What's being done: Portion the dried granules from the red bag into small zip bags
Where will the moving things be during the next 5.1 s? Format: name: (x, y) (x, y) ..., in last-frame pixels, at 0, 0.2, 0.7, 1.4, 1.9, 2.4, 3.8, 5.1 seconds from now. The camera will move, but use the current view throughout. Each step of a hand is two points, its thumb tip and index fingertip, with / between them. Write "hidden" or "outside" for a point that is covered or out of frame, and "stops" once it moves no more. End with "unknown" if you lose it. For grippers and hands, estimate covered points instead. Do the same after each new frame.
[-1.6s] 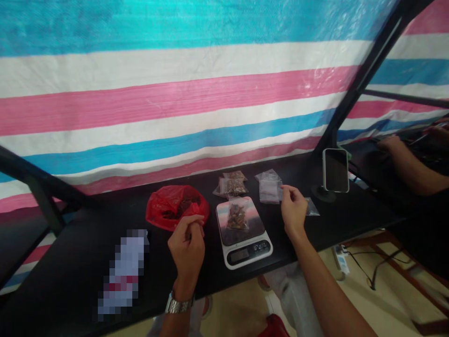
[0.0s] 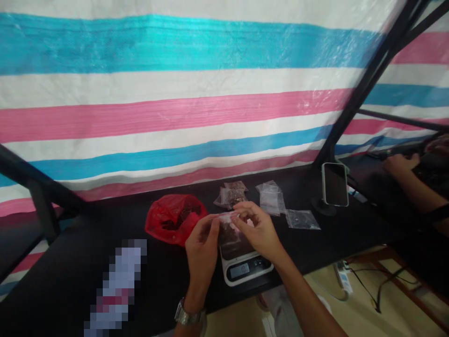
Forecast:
small clear zip bag: (229, 230) (228, 228) (235, 230) (234, 225) (233, 224) (229, 223) (246, 194) (246, 194)
small clear zip bag: hidden hidden hidden hidden hidden hidden (248, 211) (213, 236)
left hand: (218, 219)/(217, 220) (219, 218)/(217, 217) (226, 219)/(227, 218) (229, 219)/(231, 221) (226, 219)/(228, 222) (228, 225)/(231, 232) (223, 235)/(219, 221) (211, 237)/(209, 233)
right hand: (230, 218)/(232, 210) (234, 214)/(235, 205) (240, 216)/(245, 205) (238, 217)/(244, 207) (233, 219)/(242, 208) (229, 227)/(235, 216) (251, 206)/(246, 215) (222, 228)/(218, 235)

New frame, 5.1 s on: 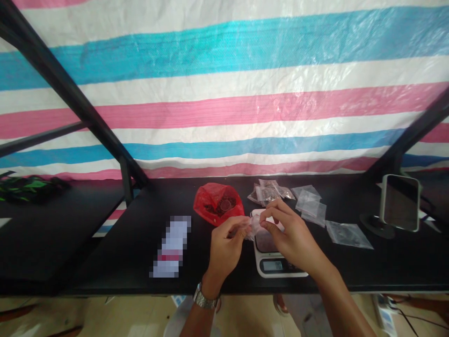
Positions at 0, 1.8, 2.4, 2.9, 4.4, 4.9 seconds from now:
small clear zip bag: (254, 225) (196, 221) (195, 221) (190, 222) (189, 229) (199, 242)
red plastic bag of granules: (218, 203) (218, 203) (218, 203) (221, 210) (216, 216) (216, 216)
small clear plastic scoop cup: (226, 204) (220, 213) (220, 210) (222, 206) (226, 207) (222, 220)
left hand: (252, 225)/(248, 221) (188, 212)/(194, 205) (186, 207)/(198, 204) (181, 207)/(195, 203) (181, 212)/(193, 210) (188, 226)/(196, 221)
right hand: (264, 219)/(260, 225) (224, 211)/(226, 212) (220, 204)/(221, 203) (222, 200)/(224, 198) (230, 209)/(231, 208) (228, 219)/(228, 221)

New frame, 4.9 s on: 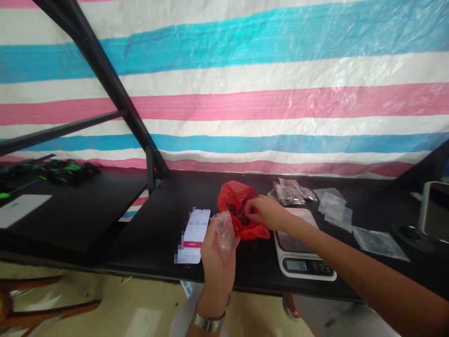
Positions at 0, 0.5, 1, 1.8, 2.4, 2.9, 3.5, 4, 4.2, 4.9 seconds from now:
small clear zip bag: (224, 232) (227, 227) (229, 224) (235, 217) (217, 222) (233, 221) (227, 223) (230, 220) (231, 219) (224, 218)
red plastic bag of granules: (241, 210) (241, 210) (241, 210) (241, 210) (241, 210) (241, 210) (241, 214) (249, 218) stops
small clear plastic scoop cup: (243, 214) (248, 206) (238, 203) (240, 199) (248, 201) (244, 208) (244, 212) (249, 210) (251, 204) (247, 208)
left hand: (215, 216)/(221, 212) (224, 214)/(226, 212) (239, 220)/(225, 210) (243, 213)/(233, 202) (226, 215)/(218, 210) (231, 208)/(232, 209) (221, 210)/(224, 211) unknown
right hand: (248, 214)/(248, 216) (247, 202)/(254, 206) (242, 201)/(247, 205) (242, 206)/(242, 201) (247, 204)/(249, 202) (247, 212)/(247, 211) (249, 212)/(250, 211) (254, 209)/(253, 205) (252, 204)/(253, 200) (247, 203)/(247, 206)

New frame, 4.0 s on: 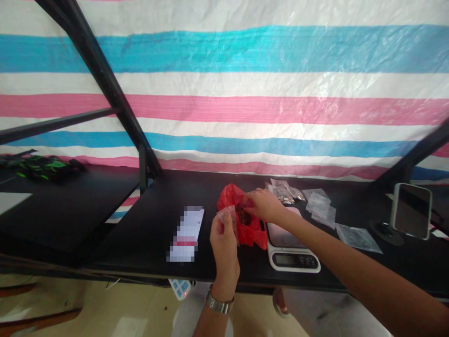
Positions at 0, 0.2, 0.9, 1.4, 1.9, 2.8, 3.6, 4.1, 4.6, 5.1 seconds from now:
small clear zip bag: (223, 218) (224, 216) (218, 216) (220, 220) (218, 219) (225, 221) (216, 217) (210, 217) (202, 255) (205, 306)
red plastic bag of granules: (241, 216) (242, 214) (241, 214) (244, 219) (241, 221) (239, 206) stops
small clear plastic scoop cup: (242, 209) (244, 204) (240, 207) (244, 215) (241, 220) (232, 204) (248, 194) (245, 201) (245, 257) (231, 238)
right hand: (246, 208)/(245, 205) (245, 203)/(246, 200) (240, 202)/(240, 205) (246, 214)/(246, 211) (242, 215)/(242, 218) (235, 211)/(232, 199) (246, 197)/(243, 193) (247, 202)/(250, 202) (241, 252)/(234, 247) (226, 243)/(220, 227)

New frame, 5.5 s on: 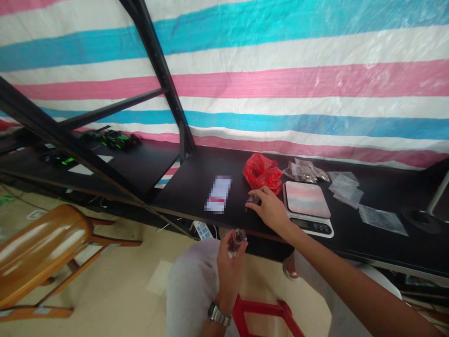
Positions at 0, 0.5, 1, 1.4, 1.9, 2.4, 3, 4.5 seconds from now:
small clear zip bag: (236, 242) (239, 239) (240, 240) (240, 239) (237, 240) (281, 189) (298, 182) (301, 185)
small clear plastic scoop cup: (253, 200) (247, 212) (247, 217) (246, 219) (252, 215) (334, 197) (343, 192) (252, 204)
left hand: (243, 239)/(234, 231) (243, 238)/(234, 228) (245, 238)/(235, 228) (245, 238)/(235, 227) (243, 239)/(234, 229) (290, 188)/(283, 178) (306, 175)/(299, 168) (313, 177)/(306, 169)
right hand: (246, 203)/(246, 194) (239, 215)/(237, 209) (244, 216)/(239, 210) (243, 219)/(238, 212) (253, 214)/(247, 208) (345, 190)/(333, 190) (347, 185)/(339, 186) (307, 193)/(308, 175)

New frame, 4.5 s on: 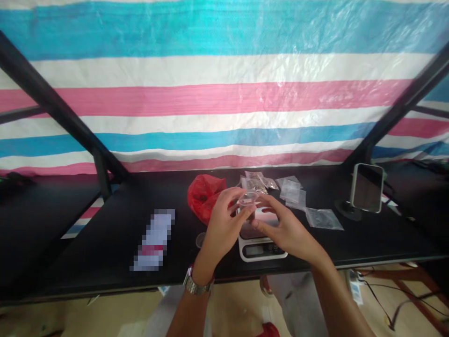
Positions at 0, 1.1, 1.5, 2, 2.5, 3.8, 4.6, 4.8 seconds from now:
small clear zip bag: (248, 210) (260, 215) (260, 215) (260, 215) (258, 214) (181, 206) (187, 199) (187, 199)
red plastic bag of granules: (206, 197) (206, 197) (206, 197) (206, 197) (206, 197) (206, 197) (217, 202) (217, 203)
small clear plastic scoop cup: (201, 241) (201, 241) (201, 241) (201, 241) hidden (213, 204) (216, 189) (214, 191)
left hand: (253, 203)/(247, 193) (218, 192)/(222, 190) (202, 197)/(205, 194) (189, 195)/(193, 193) (227, 201)/(230, 197) (186, 204)/(187, 200) (194, 197)/(195, 196) (196, 191)/(197, 194)
right hand: (252, 221)/(252, 198) (300, 196)/(294, 192) (290, 194)/(283, 194) (274, 196)/(272, 198) (265, 197)/(263, 201) (202, 211)/(202, 200) (220, 189)/(211, 190) (217, 192)/(210, 194)

